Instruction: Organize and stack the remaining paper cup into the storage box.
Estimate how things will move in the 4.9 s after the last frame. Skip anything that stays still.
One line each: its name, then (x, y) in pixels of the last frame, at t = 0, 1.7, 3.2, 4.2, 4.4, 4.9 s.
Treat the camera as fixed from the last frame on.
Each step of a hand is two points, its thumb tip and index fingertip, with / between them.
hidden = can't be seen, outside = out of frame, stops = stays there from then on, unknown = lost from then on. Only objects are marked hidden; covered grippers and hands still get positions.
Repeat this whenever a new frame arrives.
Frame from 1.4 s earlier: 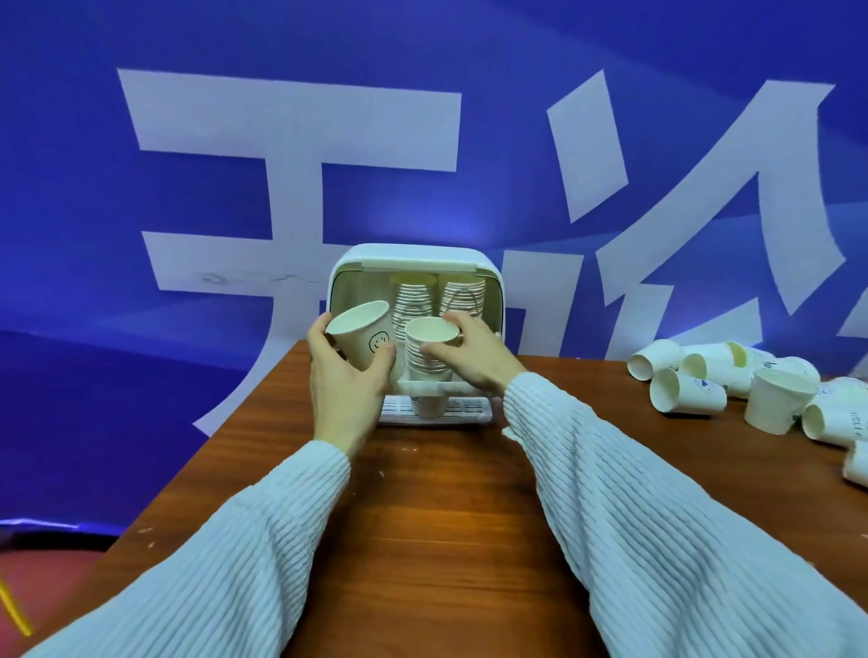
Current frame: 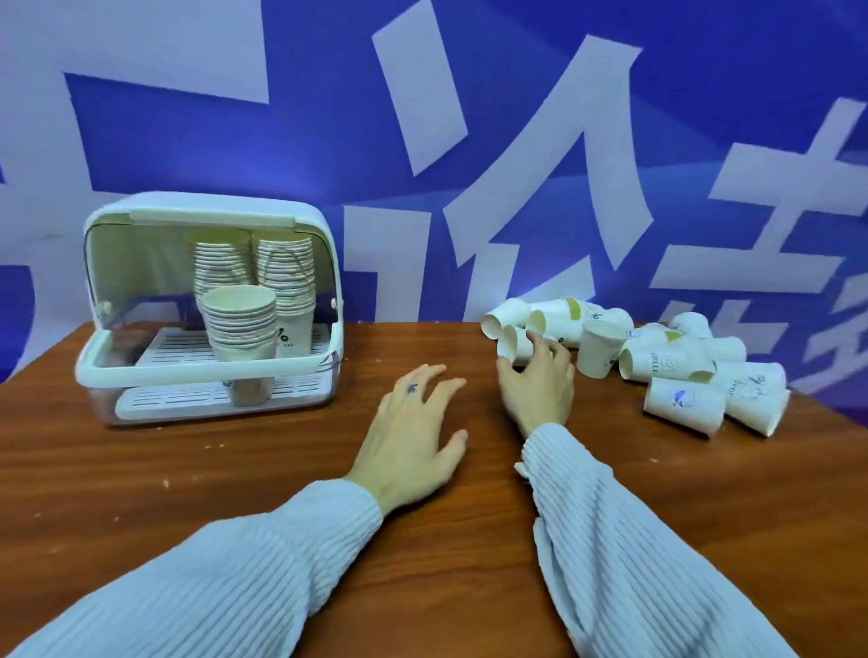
white paper cup with blue mark: (519, 345) (435, 383) (242, 293) stops
white paper cup with blue logo: (685, 404) (560, 365) hidden hidden hidden hidden
white paper cup with smiley and lettering: (754, 403) (754, 403) (754, 403) (754, 403) (754, 403) (715, 424)
left hand: (464, 424)/(461, 372) (460, 409)/(420, 335) (247, 275)/(241, 273) (578, 390)/(562, 359) (643, 413)/(627, 382) (653, 443)/(640, 396)
right hand: (502, 357)/(529, 334) (586, 367)/(584, 356) (316, 335)/(330, 309) (580, 370)/(584, 349) (701, 381)/(712, 365) (757, 410)/(747, 404)

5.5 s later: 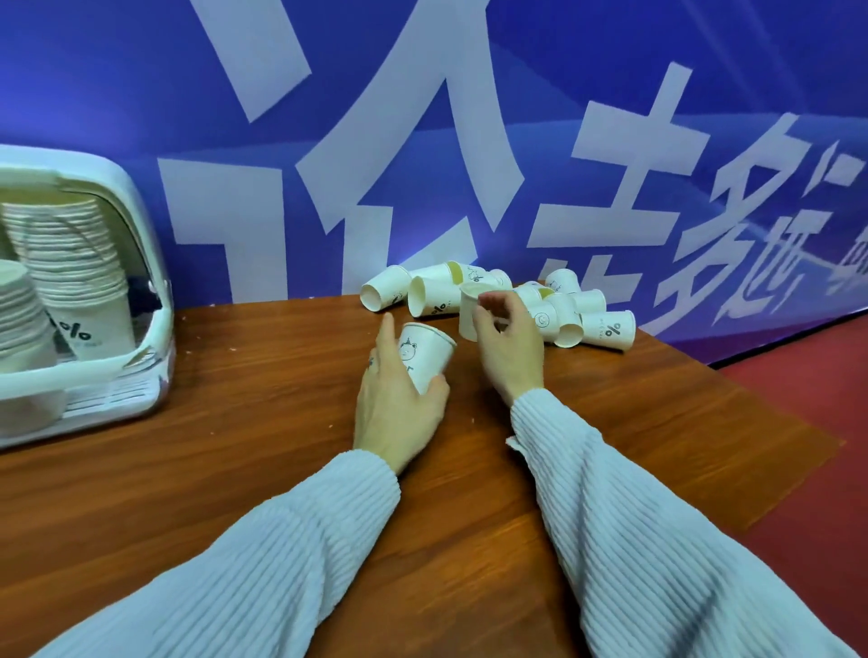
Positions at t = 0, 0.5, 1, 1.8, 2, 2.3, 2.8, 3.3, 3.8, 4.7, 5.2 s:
white paper cup with smiley and lettering: (425, 355) (393, 347) (122, 289) outside outside outside outside stops
white paper cup with small print: (475, 311) (463, 310) (282, 264) outside outside hidden hidden hidden hidden hidden hidden
white paper cup with percent sign: (434, 296) (434, 296) (434, 296) (434, 296) (434, 296) (434, 296) (434, 296) (434, 296) (411, 300) (313, 364) (264, 344)
white paper cup with blue logo: (385, 288) (385, 288) (385, 288) (385, 288) (385, 288) (385, 288) (385, 288) (385, 288) (385, 288) (364, 296) (316, 300)
left hand: (439, 374)/(386, 308) (413, 361)/(362, 294) (181, 306)/(97, 249) outside outside outside (131, 321)/(97, 254) (349, 373)/(338, 328) (347, 378)/(326, 322) (348, 374)/(280, 293) (293, 334)/(225, 282)
right hand: (477, 307)/(476, 299) (473, 318)/(471, 309) (322, 268)/(310, 268) outside (18, 314)/(47, 242) (78, 339)/(106, 287) (186, 314)/(204, 280) (410, 320)/(417, 295) (421, 294)/(423, 298) (368, 278)/(383, 269) (337, 292)/(345, 270)

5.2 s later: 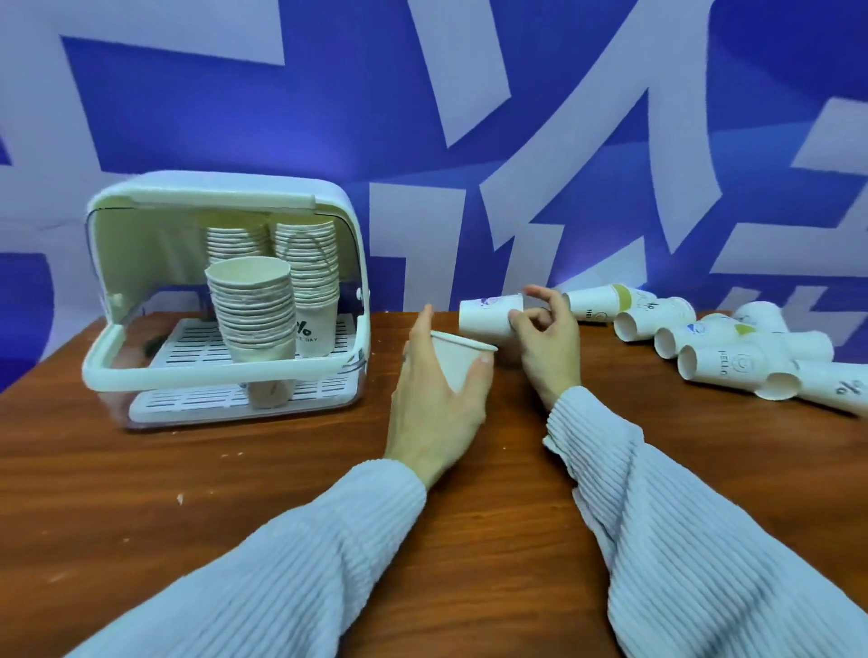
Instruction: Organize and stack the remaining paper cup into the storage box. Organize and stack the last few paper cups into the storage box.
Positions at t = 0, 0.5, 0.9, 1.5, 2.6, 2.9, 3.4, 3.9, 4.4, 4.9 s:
white paper cup with percent sign: (458, 360) (140, 253) (70, 262) (255, 269) (172, 230) (171, 233) (171, 233) hidden hidden hidden
white paper cup with blue logo: (491, 317) (283, 194) (229, 271) hidden hidden hidden hidden hidden hidden hidden
stack of white paper cups: (258, 328) (258, 328) (258, 328) (271, 325) (189, 285) stops
white HELLO paper cup: (723, 365) (723, 365) (723, 365) (723, 365) (723, 365) (723, 365) (723, 365) (723, 365) (723, 369) (655, 421)
left hand: (490, 354)/(432, 297) (188, 237)/(61, 197) (119, 246)/(7, 216) (284, 274)/(236, 242) (202, 284)/(117, 221) (277, 321)/(267, 279) (553, 384)/(553, 349) (725, 454)/(711, 419) (754, 452)/(738, 415) (682, 441)/(656, 366)
right hand: (516, 312)/(525, 291) (327, 194)/(314, 176) (243, 251)/(244, 238) (326, 340)/(333, 311) (325, 339)/(333, 314) (336, 343)/(333, 328) (564, 369)/(553, 351) (774, 395)/(767, 376) (765, 367)/(780, 341) (721, 345)/(716, 333)

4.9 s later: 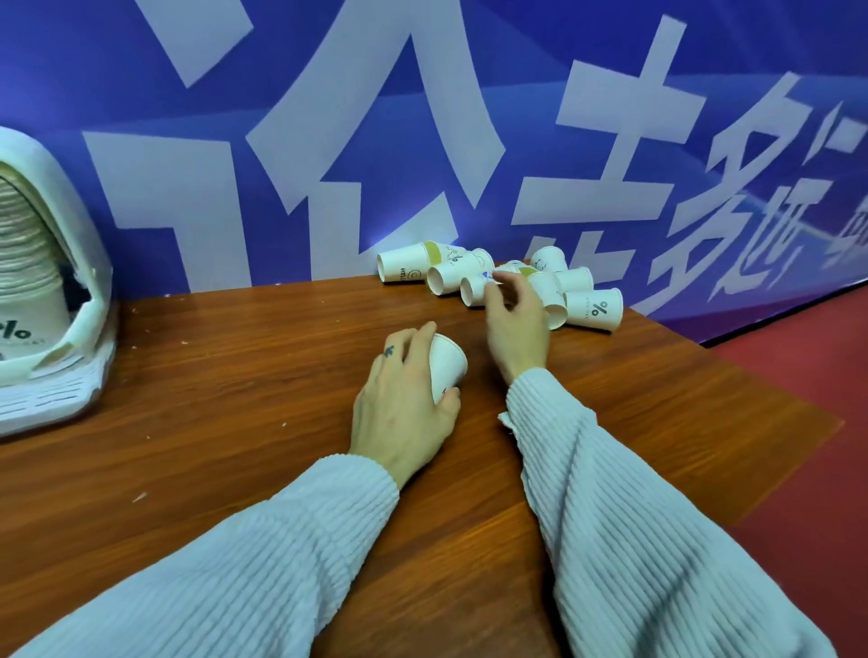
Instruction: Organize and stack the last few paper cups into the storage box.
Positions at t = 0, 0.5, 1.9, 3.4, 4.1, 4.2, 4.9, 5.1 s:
white HELLO paper cup: (445, 366) (446, 367) (148, 287) outside outside stops
white paper cup with smiley: (549, 303) (519, 290) (122, 327) hidden hidden hidden hidden hidden
left hand: (453, 381)/(426, 314) (460, 380)/(432, 318) (149, 316)/outside outside (348, 348)/(339, 306) (408, 353)/(396, 313) (523, 381)/(508, 343) (520, 381)/(504, 341)
right hand: (489, 286)/(489, 276) (532, 276)/(537, 275) (244, 332)/(312, 235) outside (365, 316)/(373, 298) (426, 317)/(431, 300) (598, 320)/(597, 314) (587, 314)/(591, 308)

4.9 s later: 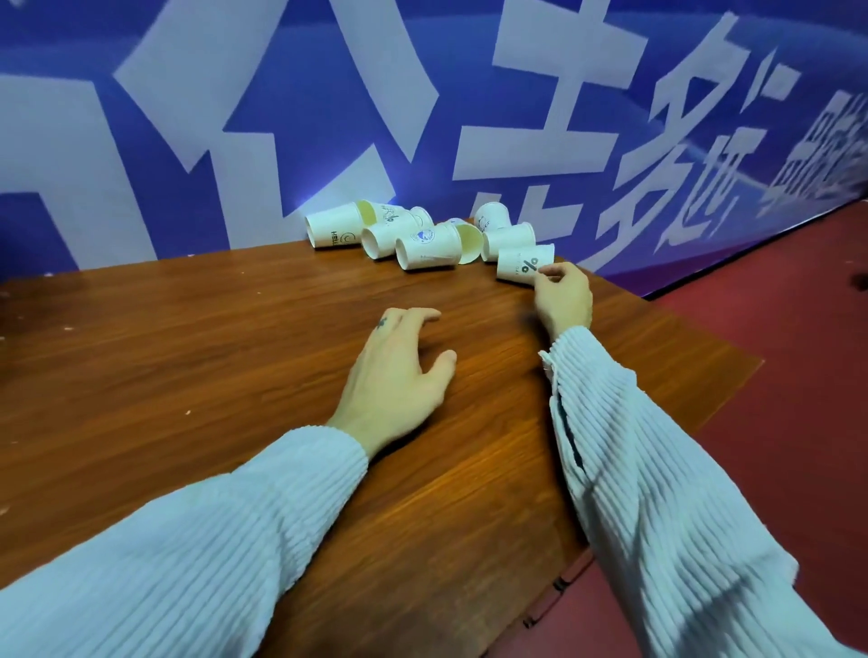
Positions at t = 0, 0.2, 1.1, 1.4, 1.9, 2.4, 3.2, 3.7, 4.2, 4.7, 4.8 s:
white paper cup with percent sign: (525, 265) (520, 266) (427, 323) (425, 322) (417, 315) (282, 303) hidden outside outside outside outside
white paper cup with dark print: (509, 243) (509, 243) (502, 241) (503, 242) (500, 265) (416, 245) outside outside outside hidden hidden
left hand: (454, 346)/(439, 306) (450, 346)/(434, 304) (452, 345)/(397, 270) (449, 340)/(395, 269) (445, 333)/(388, 263) (328, 329)/(249, 253) unknown
right hand: (538, 277)/(538, 270) (527, 272)/(531, 264) (502, 243)/(505, 236) (509, 241)/(503, 256) (519, 268)/(504, 259) (458, 262)/(444, 251) outside outside outside outside outside

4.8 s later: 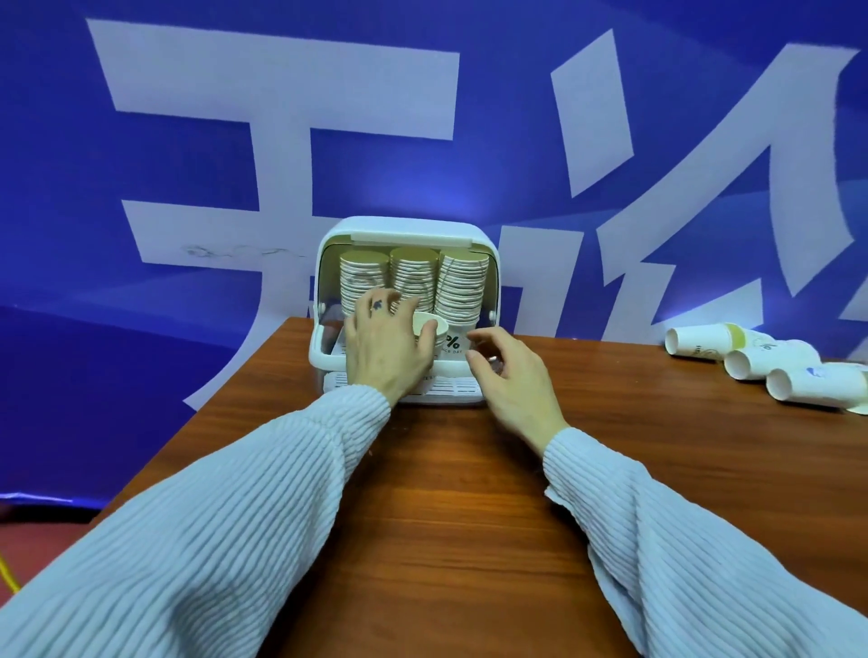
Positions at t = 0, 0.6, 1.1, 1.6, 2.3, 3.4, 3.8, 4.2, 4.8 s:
white paper cup with blue logo: (815, 385) (815, 385) (815, 385) (814, 383) (745, 404) (331, 300) (369, 274) (429, 324) (435, 325)
white HELLO paper cup: hidden hidden hidden hidden (781, 400) (412, 299) (414, 331) hidden hidden
left hand: (429, 321)/(414, 302) (634, 386)/(628, 354) (765, 419)/(753, 391) (781, 431)/(759, 401) (755, 421)/(739, 365) (358, 305)/(305, 273) (391, 289)/(347, 255) (429, 305)/(413, 315) (594, 388)/(590, 355)
right hand: (471, 350)/(467, 334) (653, 377)/(645, 361) (814, 397)/(805, 380) (850, 389)/(855, 376) (800, 396)/(801, 387) (421, 294)/(410, 287) (415, 336)/(407, 315) (465, 346)/(464, 325) (599, 372)/(597, 351)

